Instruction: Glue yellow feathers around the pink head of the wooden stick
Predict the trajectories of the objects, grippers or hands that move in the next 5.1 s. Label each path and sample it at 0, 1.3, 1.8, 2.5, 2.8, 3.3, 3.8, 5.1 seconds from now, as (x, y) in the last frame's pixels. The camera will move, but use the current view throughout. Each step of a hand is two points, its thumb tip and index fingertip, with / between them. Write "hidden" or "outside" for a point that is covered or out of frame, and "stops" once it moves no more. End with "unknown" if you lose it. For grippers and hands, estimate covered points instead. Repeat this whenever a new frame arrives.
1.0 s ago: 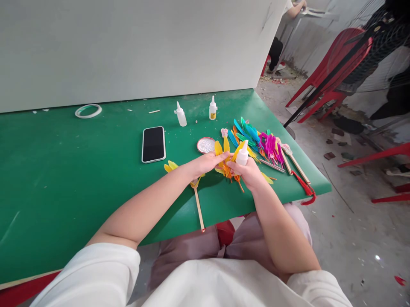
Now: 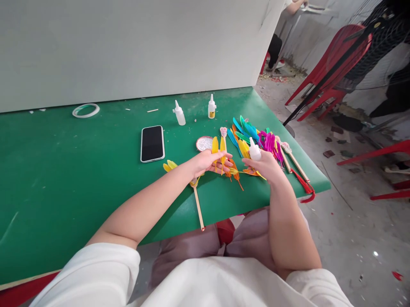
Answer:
white glue bottle: (255, 152) (215, 145) (212, 148) (209, 153) (221, 144) (211, 149) stops
left hand: (228, 151)/(232, 157) (180, 183)/(187, 185) (185, 189)/(192, 190) (187, 189)/(194, 188) stops
right hand: (242, 159)/(247, 158) (204, 158)/(205, 147) (202, 160)/(202, 151) (202, 162)/(203, 154) (210, 151)/(213, 145) (204, 156)/(207, 150) (205, 154)/(208, 148) (204, 158)/(206, 152)

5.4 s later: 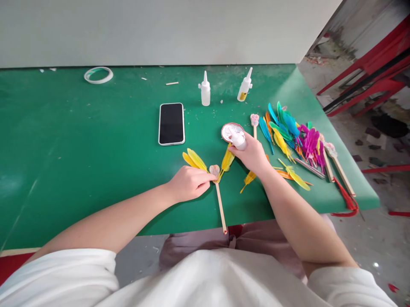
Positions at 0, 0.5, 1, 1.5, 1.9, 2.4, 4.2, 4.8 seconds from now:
white glue bottle: (239, 141) (239, 140) (250, 134) (241, 140) (243, 139) (248, 136) hidden (292, 152)
right hand: (230, 148)/(233, 141) (230, 148)/(232, 142) (238, 140)/(241, 133) (232, 147)/(234, 141) (233, 146)/(234, 136) (235, 146)/(235, 135) unknown

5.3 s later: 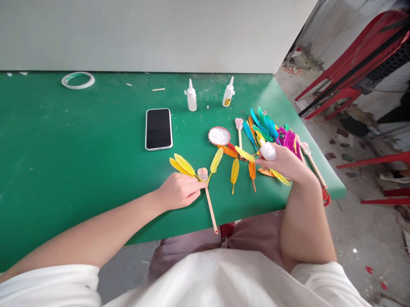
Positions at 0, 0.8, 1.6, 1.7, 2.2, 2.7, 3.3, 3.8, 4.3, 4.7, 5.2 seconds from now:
white glue bottle: (268, 151) (232, 162) (223, 144) (225, 145) (222, 149) (238, 138) (228, 142) (276, 136) (271, 140) (210, 185) (235, 175)
wooden stick with pink head and yellow feathers: (207, 191) (207, 191) (206, 191) (206, 191) (206, 191) (206, 190) (207, 189) (207, 190) (207, 190) (209, 199) (206, 190)
yellow feather: (235, 171) (235, 180) (210, 159) (211, 160) (212, 163) (212, 161) (213, 158) (243, 172) stops
yellow feather: (262, 149) (262, 149) (262, 149) (262, 149) (262, 149) (262, 149) (262, 149) (262, 149) (260, 147) (215, 156) (205, 162)
left hand: (199, 186)/(207, 188) (200, 188)/(206, 188) (198, 187)/(204, 187) (198, 187)/(204, 187) (197, 186)/(206, 185) (197, 185)/(207, 184) (197, 185)/(207, 184) (197, 185)/(208, 184) (197, 185)/(208, 184) (203, 187)/(207, 182) (200, 174)/(200, 173)
right hand: (257, 161)/(262, 157) (230, 170)/(231, 162) (211, 156)/(218, 150) (211, 156)/(218, 150) (211, 158)/(217, 152) (223, 144)/(229, 143) (218, 150)/(223, 148) (262, 148)/(264, 143) (264, 150)/(266, 145) (217, 177)/(211, 177) (219, 176)/(218, 170)

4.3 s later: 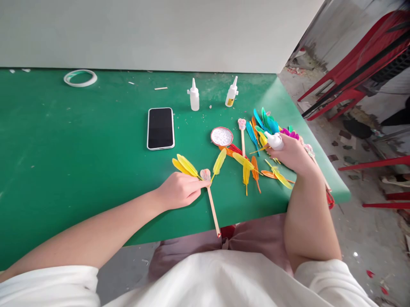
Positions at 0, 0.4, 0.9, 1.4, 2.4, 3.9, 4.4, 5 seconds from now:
white glue bottle: (275, 142) (212, 187) (239, 178) (278, 141) (270, 139) (264, 136) (287, 121) (321, 101)
wooden stick with pink head and yellow feathers: (209, 192) (212, 201) (209, 191) stops
yellow feather: (264, 148) (219, 158) (209, 164) (192, 173) stops
left hand: (199, 186)/(210, 185) (205, 188)/(209, 183) (203, 175)/(203, 174) (199, 176)/(202, 172) (200, 177)/(206, 174) stops
right hand: (268, 151)/(269, 146) (220, 179)/(213, 178) (223, 178)/(222, 171) (270, 151)/(275, 145) (263, 147)/(265, 141) (260, 141)/(264, 138) (284, 131)/(286, 126) (299, 112)/(310, 106)

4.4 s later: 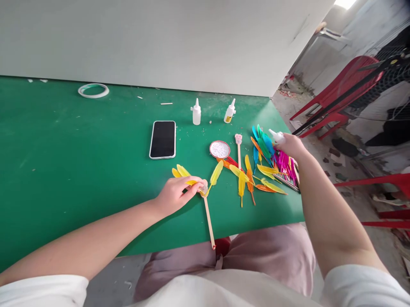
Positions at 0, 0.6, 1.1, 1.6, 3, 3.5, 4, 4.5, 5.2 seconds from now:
white glue bottle: (279, 138) (307, 123) (265, 142) (267, 149) (278, 150) (260, 177) (264, 173) (239, 157) (246, 157)
yellow feather: (192, 182) (191, 182) (192, 183) (192, 183) (191, 184) (188, 181) (175, 170) (197, 182) (194, 197)
yellow feather: hidden (296, 123) (244, 150) stops
left hand: (198, 186)/(204, 184) (197, 186)/(203, 184) (198, 187)/(203, 185) (198, 187)/(204, 185) (197, 186)/(203, 184) (195, 183)/(202, 179) (180, 170)/(186, 157) (193, 192)/(201, 192) (196, 197)/(209, 194)
right hand: (276, 147)/(278, 142) (288, 131)/(298, 126) (256, 151)/(261, 148) (261, 158)/(264, 153) (271, 159)/(275, 156) (255, 183)/(260, 179) (256, 179)/(263, 175) (236, 160)/(243, 152) (255, 155)/(242, 155)

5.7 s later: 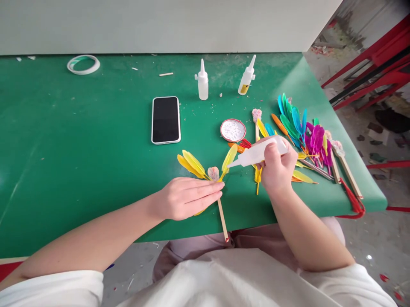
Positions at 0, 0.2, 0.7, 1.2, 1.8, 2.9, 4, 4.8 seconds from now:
white glue bottle: (261, 151) (263, 151) (262, 153) (254, 158) (246, 259) (219, 260) (223, 253) (221, 199)
wooden stick with pink head and yellow feathers: (219, 200) (219, 200) (219, 200) (219, 200) (219, 200) (217, 259) (215, 261) (222, 194)
yellow feather: (204, 206) (204, 206) (203, 206) (205, 203) (202, 197) (206, 200) (206, 196) (182, 168)
left hand: (211, 199)/(222, 199) (211, 198)/(221, 198) (212, 198)/(221, 196) (210, 196)/(221, 194) (207, 191)/(219, 190) (209, 196)/(222, 194) (208, 191)/(221, 190) (187, 165)/(196, 161)
right hand: (268, 141)/(258, 150) (275, 141)/(260, 150) (274, 139)/(260, 150) (284, 133)/(245, 148) (253, 266)/(241, 260) (218, 274)/(216, 274) (214, 256)/(214, 246) (217, 208)/(220, 200)

